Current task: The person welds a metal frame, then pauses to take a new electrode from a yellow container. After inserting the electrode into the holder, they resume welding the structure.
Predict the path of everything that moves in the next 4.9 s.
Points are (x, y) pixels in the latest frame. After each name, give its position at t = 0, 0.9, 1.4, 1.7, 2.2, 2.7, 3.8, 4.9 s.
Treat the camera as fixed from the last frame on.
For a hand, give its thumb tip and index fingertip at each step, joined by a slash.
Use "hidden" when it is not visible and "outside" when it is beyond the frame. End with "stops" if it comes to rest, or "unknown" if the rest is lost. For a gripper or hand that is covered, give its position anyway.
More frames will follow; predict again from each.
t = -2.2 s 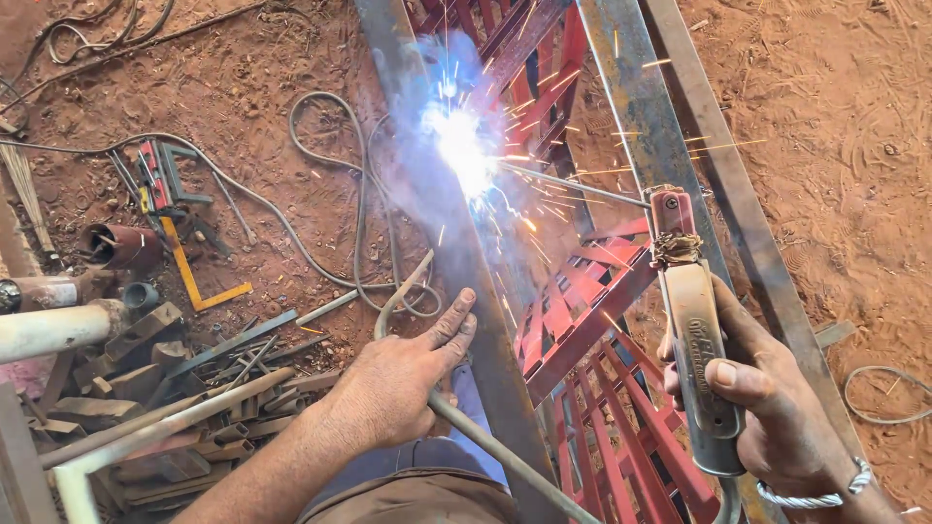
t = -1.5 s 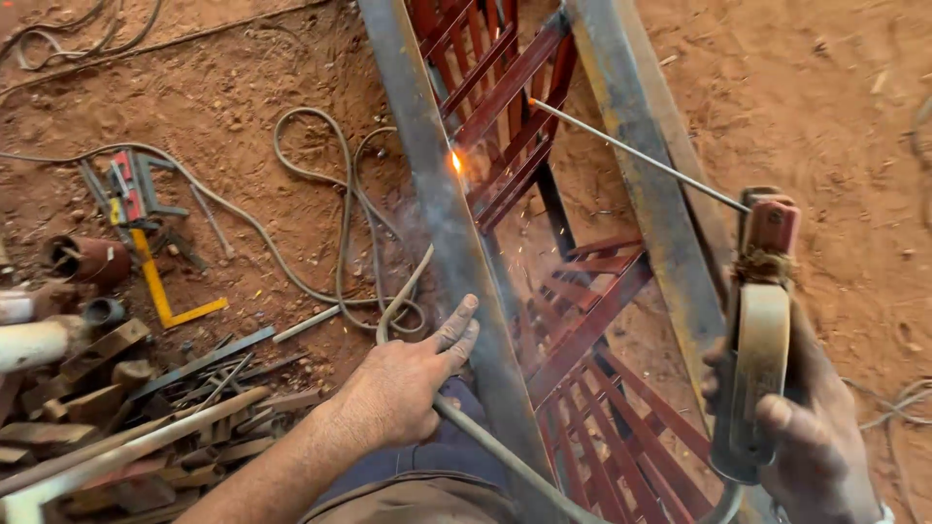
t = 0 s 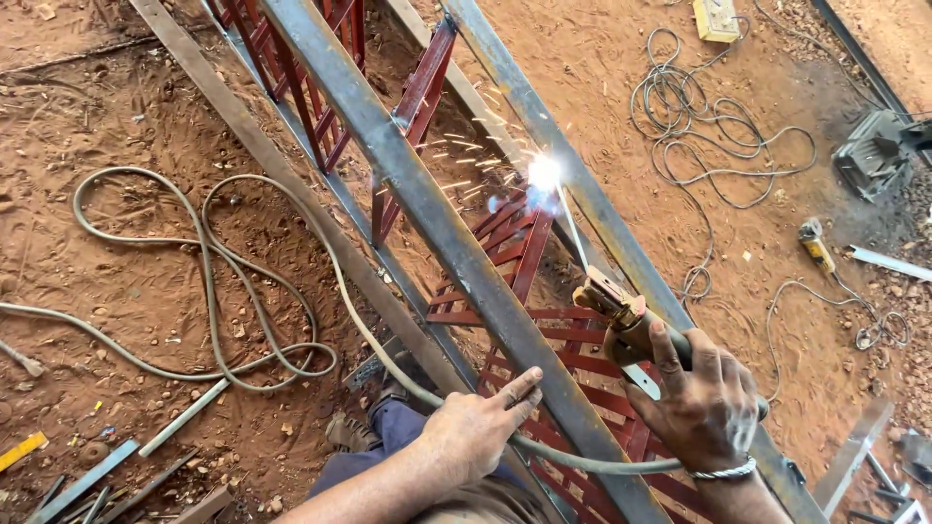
left hand: (491, 440)/(533, 390) (517, 464)/(531, 387) (515, 462)/(534, 385) (506, 455)/(534, 387) (518, 458)/(536, 388) (509, 456)/(537, 389) (509, 455)/(534, 391) (516, 460)/(534, 394)
right hand: (628, 389)/(655, 320) (627, 383)/(653, 312) (613, 375)/(641, 314) (621, 386)/(646, 311) (614, 380)/(643, 313) (616, 388)/(643, 314) (614, 396)/(649, 310) (614, 385)/(639, 313)

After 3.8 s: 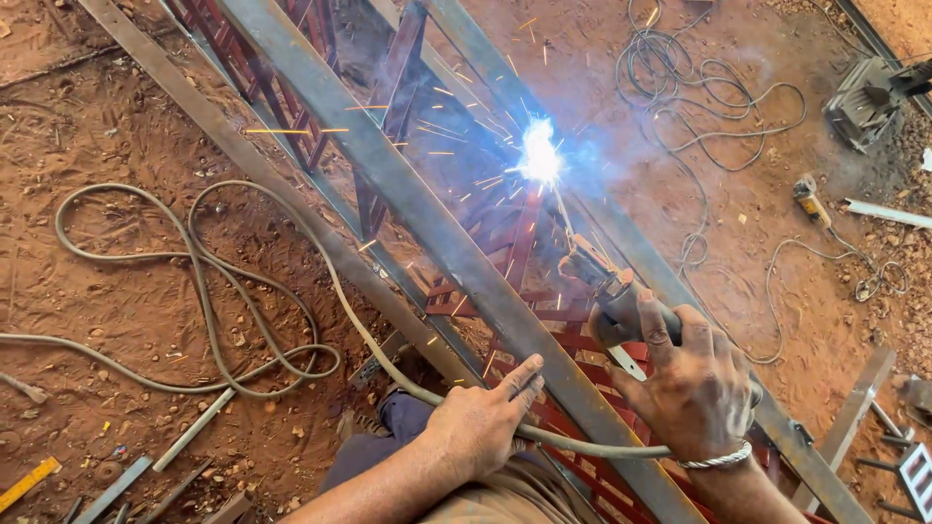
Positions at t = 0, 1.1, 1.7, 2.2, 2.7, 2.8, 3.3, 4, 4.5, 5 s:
welding electrode holder with rod and cable: (626, 307) (620, 309) (620, 309) (667, 311) (688, 296) (676, 302) (641, 301) stops
left hand: (514, 446)/(533, 379) (521, 451)/(533, 382) (529, 434)/(530, 372) (532, 436)/(521, 373) (500, 452)/(513, 364) (509, 444)/(515, 364) (537, 457)/(498, 371) (545, 459)/(503, 358) stops
right hand: (615, 378)/(644, 289) (614, 367)/(634, 294) (617, 362)/(630, 289) (637, 371)/(710, 294) (717, 317)/(675, 257) (707, 321)/(655, 267) (681, 323)/(623, 270) (673, 325)/(614, 271) (676, 323)/(613, 267) (679, 318)/(610, 273)

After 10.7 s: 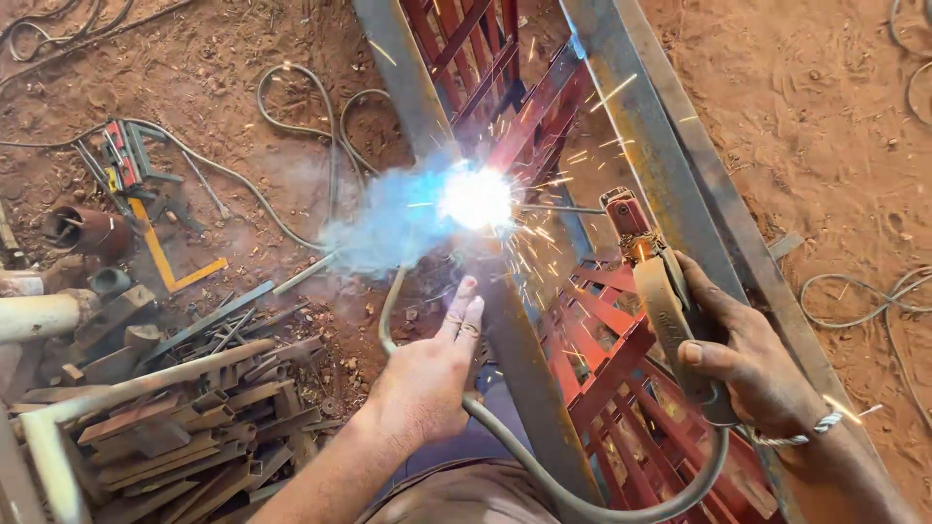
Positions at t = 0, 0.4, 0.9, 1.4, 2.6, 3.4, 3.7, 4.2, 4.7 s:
welding electrode holder with rod and cable: (667, 306) (792, 294) (602, 338) (591, 300) (587, 288) (600, 295) (591, 292) (600, 294) (600, 296)
left hand: (468, 407)/(468, 298) (460, 401)/(477, 305) (437, 440)/(477, 386) (437, 418)/(479, 364) (451, 416)/(497, 359) (444, 414)/(498, 360) stops
right hand: (691, 352)/(679, 264) (779, 364)/(815, 238) (590, 425)/(615, 332) (588, 377)/(588, 292) (593, 366)/(571, 282) (604, 371)/(586, 285) (589, 370)/(585, 280) (597, 370)/(597, 282) (592, 374)/(600, 279)

